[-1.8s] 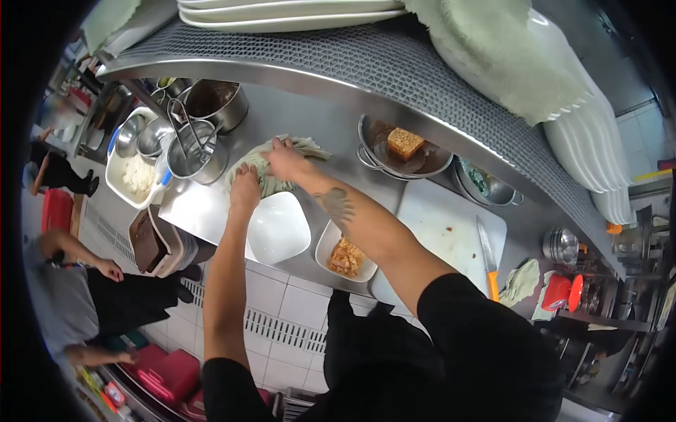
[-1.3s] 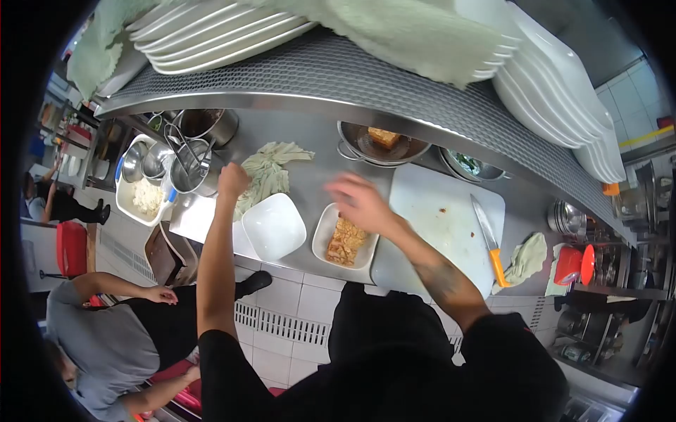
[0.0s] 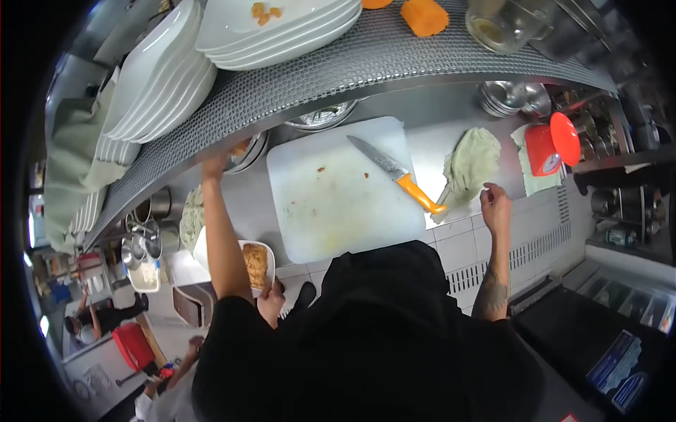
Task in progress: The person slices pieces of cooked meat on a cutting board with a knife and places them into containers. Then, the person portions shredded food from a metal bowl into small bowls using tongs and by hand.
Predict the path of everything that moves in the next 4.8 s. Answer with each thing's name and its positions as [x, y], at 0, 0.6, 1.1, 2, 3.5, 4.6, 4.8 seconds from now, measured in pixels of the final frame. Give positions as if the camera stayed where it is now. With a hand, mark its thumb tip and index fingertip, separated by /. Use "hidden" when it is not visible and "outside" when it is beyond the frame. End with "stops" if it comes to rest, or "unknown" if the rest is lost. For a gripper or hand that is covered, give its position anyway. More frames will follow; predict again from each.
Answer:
knife with orange handle: [397, 174] [395, 171] [380, 197] [383, 194] [347, 209] [360, 206] [360, 206]
block of roast pork: [239, 149] [334, 208] [333, 211] [333, 211] [333, 206] stops
left hand: [245, 168]/[240, 157] [340, 222]/[318, 208] [297, 224]/[290, 220] [429, 226]/[432, 215] [328, 223]/[317, 211] [333, 212]/[318, 202] [334, 211]/[318, 199]
right hand: [483, 189]/[486, 180] [407, 198]/[409, 177] [381, 212]/[384, 204] [397, 229]/[400, 218] [371, 228]/[370, 222] [371, 217]/[377, 210] [376, 216]/[377, 210]

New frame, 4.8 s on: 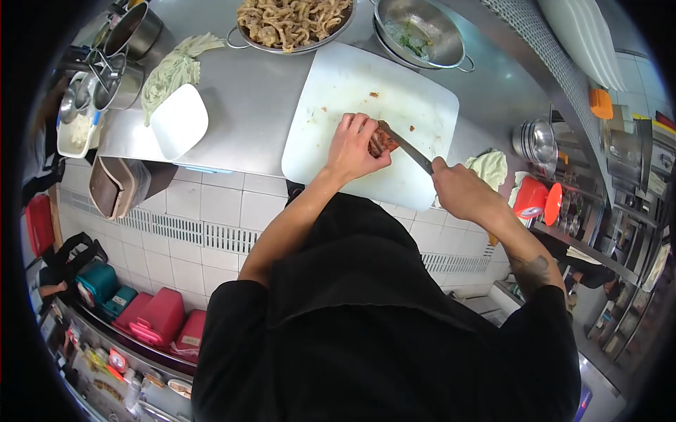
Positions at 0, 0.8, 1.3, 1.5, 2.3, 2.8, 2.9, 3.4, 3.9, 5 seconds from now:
knife with orange handle: [419, 158] [401, 156] [389, 151] [386, 145] [425, 228] [434, 234] [438, 206] [386, 173] [381, 170] [438, 177]
block of roast pork: [380, 139] [388, 143] [385, 141] [386, 142] [393, 148] [393, 148] [393, 148] [378, 146] [378, 146] [413, 162]
pale green cloth: [487, 169] [487, 169] [487, 169] [487, 169] [499, 181] [480, 176] stops
left hand: [383, 146]/[375, 125] [388, 148]/[381, 129] [384, 144]/[375, 126] [380, 147]/[370, 123] [484, 194]/[489, 188] [475, 211]/[483, 205] [422, 179]/[427, 172] [362, 162]/[359, 138] [361, 162]/[360, 141] [425, 183]/[433, 165]
right hand: [446, 180]/[445, 174] [417, 172]/[418, 168] [406, 175]/[407, 168] [398, 174]/[401, 168] [427, 242]/[432, 241] [434, 238]/[437, 240] [437, 228]/[442, 229] [410, 199]/[413, 193] [393, 187]/[396, 180] [438, 201]/[441, 198]

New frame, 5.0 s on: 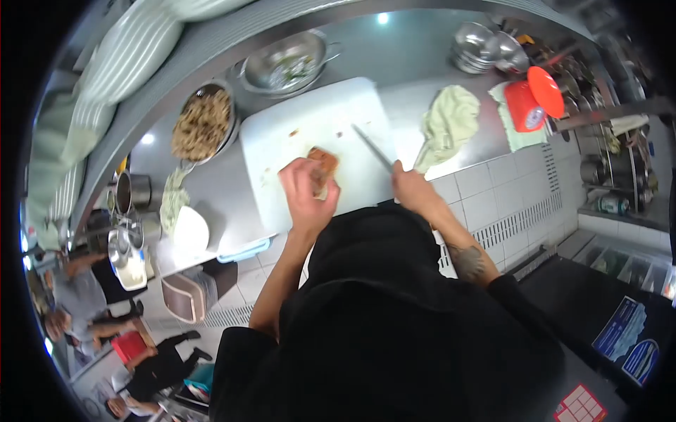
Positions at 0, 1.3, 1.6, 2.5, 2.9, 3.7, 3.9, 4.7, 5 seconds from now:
knife with orange handle: [382, 157] [390, 153] [371, 152] [300, 219] [284, 206] [295, 221] [288, 211] [343, 193] [348, 189]
slice of roast pork: hidden hidden [292, 196] [284, 208] [283, 207] [280, 206] [281, 205] [266, 161] [262, 165]
left hand: [339, 177]/[324, 160] [309, 197]/[282, 189] [308, 202]/[273, 198] [287, 218]/[274, 207] [288, 218]/[273, 207] [282, 224]/[270, 213] [283, 221]/[272, 209] [276, 170]/[257, 152] [320, 186]/[291, 162]
right hand: [398, 178]/[401, 172] [405, 162]/[406, 159] [387, 166]/[391, 163] [322, 229]/[322, 223] [309, 218]/[307, 210] [320, 230]/[318, 225] [311, 223]/[310, 218] [354, 215]/[363, 214] [359, 211]/[369, 211]

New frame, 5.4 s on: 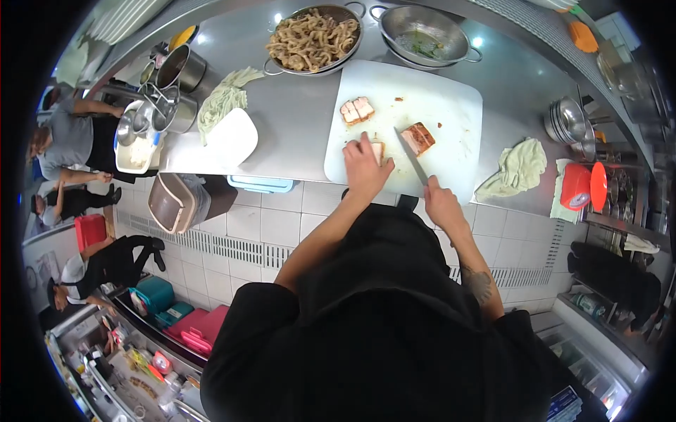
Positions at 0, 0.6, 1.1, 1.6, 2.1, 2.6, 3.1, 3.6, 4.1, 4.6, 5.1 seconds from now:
knife with orange handle: [417, 169] [409, 189] [405, 178] [409, 176] [399, 180] [392, 168] [471, 169] [469, 184] [454, 152] [454, 171] [442, 154]
slice of roast pork: [375, 153] [391, 168] [389, 164] [389, 163] [388, 161] [388, 161] [374, 152] [368, 154] stops
slice of roast pork: hidden hidden hidden hidden hidden hidden hidden [405, 140] [422, 167] [429, 160] [429, 159]
left hand: [387, 158]/[362, 131] [385, 181]/[385, 163] [386, 178]/[385, 160] [393, 169]/[390, 154] [382, 181]/[381, 165] [384, 177]/[381, 156] [389, 161]/[383, 140] [419, 153]/[410, 122] [430, 180]/[419, 153] [432, 175]/[428, 154] [437, 171]/[428, 149]
right hand: [426, 187]/[432, 186] [425, 209]/[430, 206] [420, 203]/[424, 199] [429, 197]/[430, 192] [424, 201]/[426, 195] [407, 189]/[413, 186] [476, 193]/[482, 195] [485, 199]/[488, 194] [467, 167]/[471, 164] [480, 192]/[478, 186] [469, 177]/[466, 170]

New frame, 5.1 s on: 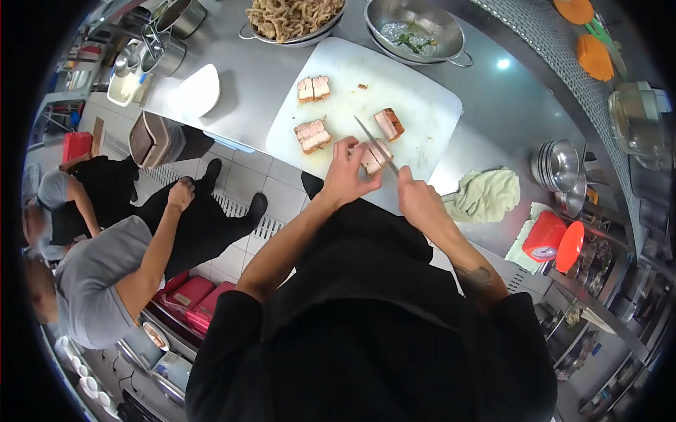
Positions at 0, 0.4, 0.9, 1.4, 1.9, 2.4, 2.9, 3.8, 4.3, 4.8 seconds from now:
knife with orange handle: [384, 155] [380, 148] [382, 177] [417, 162] [445, 149] [445, 153] [452, 152] [453, 136] [438, 135] [410, 140]
block of roast pork: [389, 124] [389, 124] [389, 124] [389, 124] [389, 124] [389, 124] [389, 111] [379, 106] [388, 121] [395, 124]
left hand: [376, 171]/[370, 145] [378, 167]/[375, 142] [365, 175]/[366, 155] [383, 172]/[370, 134] [379, 162]/[373, 140] [380, 164]/[374, 132] [396, 138]/[394, 107] [392, 129]/[376, 93] [384, 127]/[383, 101] [389, 138]/[394, 117]
right hand: [408, 188]/[408, 180] [401, 176]/[401, 169] [402, 203]/[402, 195] [419, 186]/[425, 181] [448, 179]/[452, 177] [451, 182]/[455, 182] [457, 180]/[460, 179] [457, 167]/[458, 167] [438, 161]/[442, 157] [420, 164]/[427, 161]

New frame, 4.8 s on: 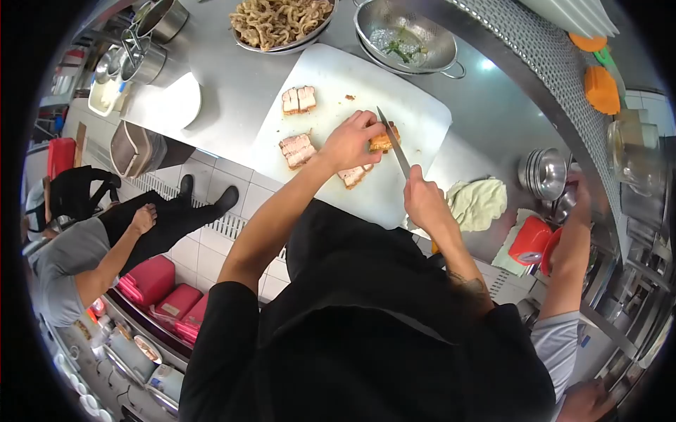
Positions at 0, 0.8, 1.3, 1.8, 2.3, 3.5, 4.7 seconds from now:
knife with orange handle: [400, 156] [404, 154] [393, 152] [377, 130] [420, 122] stops
block of roast pork: [383, 138] [385, 136] [384, 133] [386, 133] [386, 134] [353, 161] [291, 140]
left hand: [378, 153]/[383, 132] [387, 145]/[388, 126] [373, 151]/[375, 131] [373, 145]/[377, 129] [376, 145]/[374, 103] [349, 172]/[339, 139] [278, 134]/[277, 136]
right hand: [410, 180]/[417, 177] [418, 179]/[419, 172] [414, 185]/[414, 178] [394, 172]/[396, 166] [425, 149]/[435, 140] [364, 173]/[358, 145] [301, 159]/[294, 121]

